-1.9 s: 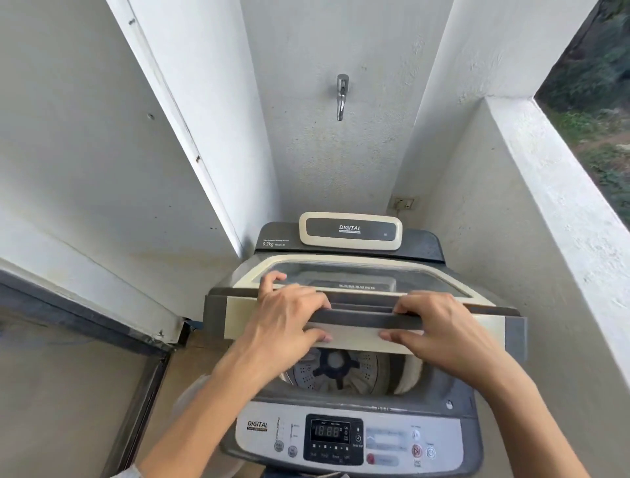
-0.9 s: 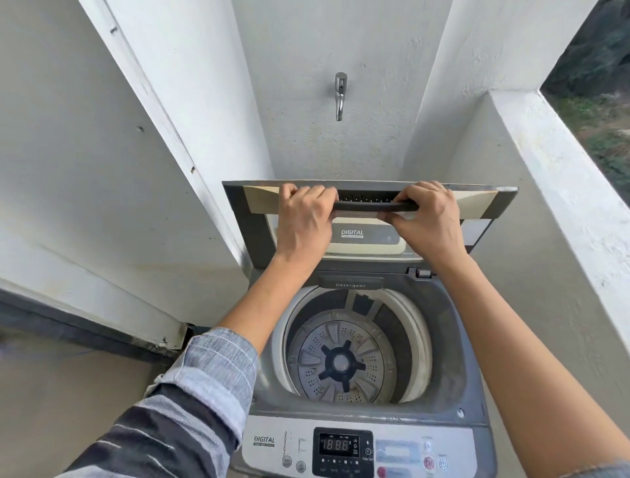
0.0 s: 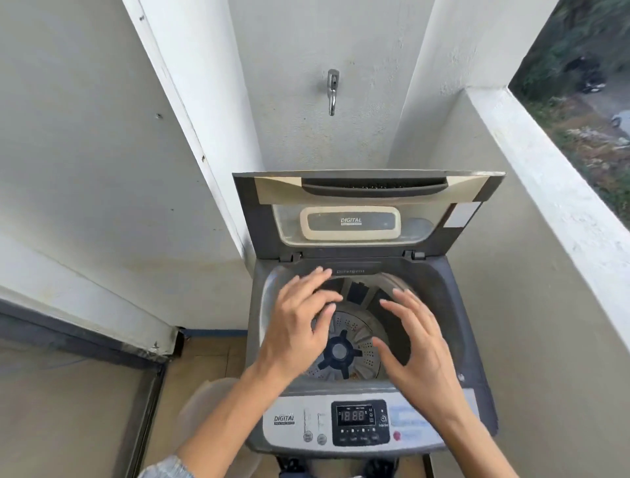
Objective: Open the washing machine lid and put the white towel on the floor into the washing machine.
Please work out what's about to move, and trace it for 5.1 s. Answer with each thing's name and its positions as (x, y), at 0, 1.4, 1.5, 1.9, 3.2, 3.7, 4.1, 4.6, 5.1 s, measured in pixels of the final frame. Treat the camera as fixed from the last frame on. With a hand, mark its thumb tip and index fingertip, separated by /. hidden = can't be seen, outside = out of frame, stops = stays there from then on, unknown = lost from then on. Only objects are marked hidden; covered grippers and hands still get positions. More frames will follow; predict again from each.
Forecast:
left hand: (328, 304)/(336, 295) outside outside outside outside outside outside unknown
right hand: (377, 341)/(383, 304) outside outside outside outside outside unknown

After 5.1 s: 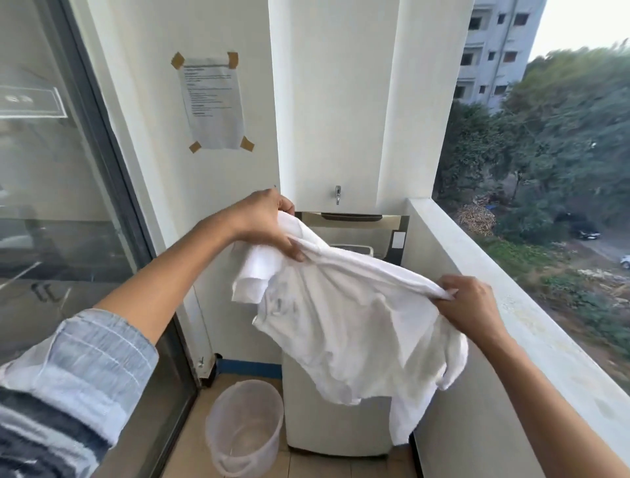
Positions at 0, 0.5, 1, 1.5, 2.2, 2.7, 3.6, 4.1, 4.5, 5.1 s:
white T-shirt: (356, 320) (358, 277) (323, 261) (350, 231) (351, 278) (350, 305) (345, 329) (345, 329) (345, 329) hidden
left hand: (305, 257)/(285, 235) (275, 199)/(244, 197) (275, 188)/(259, 199) (322, 178)/(322, 191) (326, 245)/(324, 254) (314, 269)/(315, 274) (327, 294)/(326, 290) (349, 302)/(345, 299) (351, 327)/(349, 323) outside
right hand: (440, 306)/(436, 303) (448, 197)/(446, 222) (396, 172)/(371, 179) (393, 158)/(368, 162) (374, 233)/(369, 236) (382, 267)/(373, 264) (375, 293)/(373, 284) (396, 300)/(397, 291) (392, 332)/(393, 326) outside

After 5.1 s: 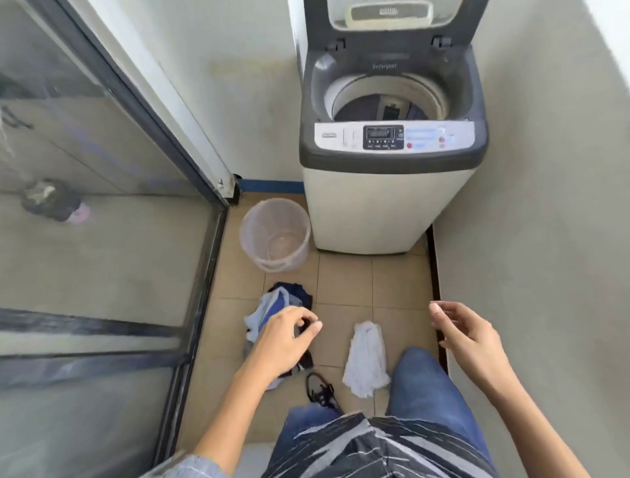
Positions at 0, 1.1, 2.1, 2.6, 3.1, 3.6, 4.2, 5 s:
white T-shirt: (366, 359) (370, 344) (380, 346) (411, 266) (484, 200) (502, 159) outside outside
left hand: (319, 323)/(319, 322) (367, 350)/(362, 345) (389, 367)/(384, 349) (389, 250)/(386, 246) (456, 168)/(438, 91) outside outside outside
right hand: (434, 308)/(430, 310) (381, 345)/(384, 348) (379, 352)/(379, 348) (432, 259)/(449, 262) (505, 154)/(500, 123) (550, 61)/(629, 26) outside outside

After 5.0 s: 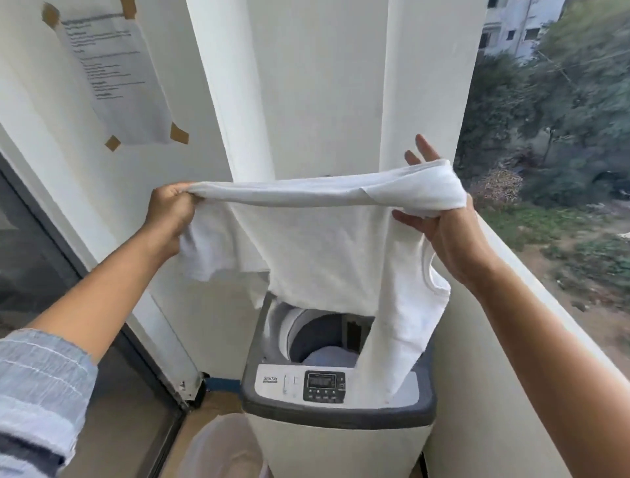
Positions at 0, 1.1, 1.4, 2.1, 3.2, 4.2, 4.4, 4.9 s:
white T-shirt: (335, 251) (341, 315) (348, 319) (337, 373) (342, 360) (342, 360) (342, 360) hidden
left hand: (209, 193)/(216, 189) (285, 262)/(289, 268) (306, 273)/(310, 279) (293, 340)/(302, 344) (300, 328)/(302, 321) (358, 345)/(342, 330) (350, 372)/(333, 352) outside/(277, 441)
right hand: (413, 185)/(416, 145) (394, 276)/(398, 293) (390, 287)/(394, 304) (365, 341)/(380, 348) (355, 336)/(362, 334) (392, 336)/(394, 325) (401, 357)/(401, 347) outside

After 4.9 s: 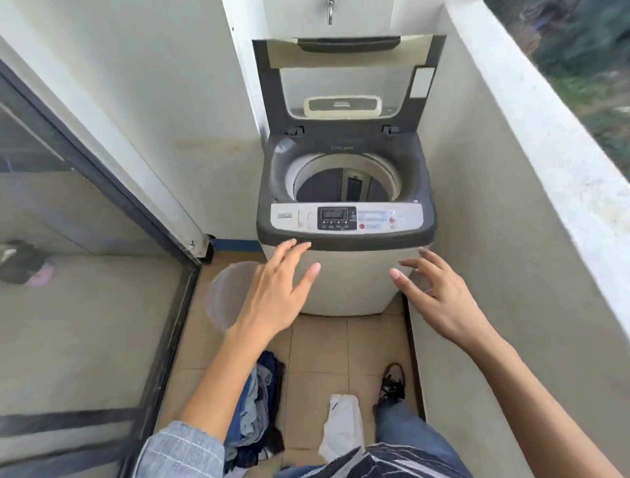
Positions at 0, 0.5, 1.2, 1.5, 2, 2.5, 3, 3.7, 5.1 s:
white T-shirt: (343, 427) (343, 427) (343, 427) (343, 427) (341, 431) (339, 421) (341, 402) (377, 415) (350, 240)
left hand: (316, 264)/(308, 241) (282, 376)/(280, 345) (319, 451)/(318, 456) (329, 467)/(329, 468) (329, 445)/(319, 422) (340, 438)/(340, 434) (339, 392)/(334, 398) (435, 328)/(343, 343) (60, 110)/(55, 115)
right hand: (396, 272)/(398, 265) (357, 418)/(371, 392) (384, 447)/(386, 441) (363, 445)/(365, 432) (341, 428)/(352, 430) (348, 417)/(348, 430) (348, 361)/(355, 379) (586, 249)/(545, 240) outside

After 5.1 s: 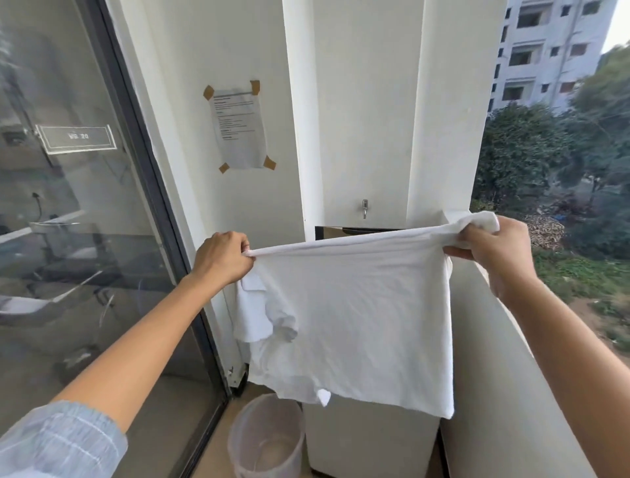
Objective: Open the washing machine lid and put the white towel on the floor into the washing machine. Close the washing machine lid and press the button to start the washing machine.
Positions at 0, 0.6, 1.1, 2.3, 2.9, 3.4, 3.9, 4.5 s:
washing machine lid: (349, 232) (349, 232) (349, 232) (349, 232) (349, 232) (349, 232) (378, 192) (374, 240)
white T-shirt: (354, 320) (335, 261) (369, 242) (364, 297) (359, 305) (370, 314) stops
left hand: (247, 256)/(245, 258) (266, 211)/(260, 224) (308, 195)/(315, 198) (344, 299)/(344, 301) (350, 323)/(343, 324) (350, 278)/(349, 279) (368, 240)/(362, 227) (363, 262)/(360, 261)
right hand: (468, 234)/(455, 232) (453, 215)/(451, 207) (446, 199)/(447, 194) (388, 281)/(385, 279) (390, 299)/(392, 293) (396, 255)/(396, 252) (387, 241)/(390, 233) (388, 264)/(391, 264)

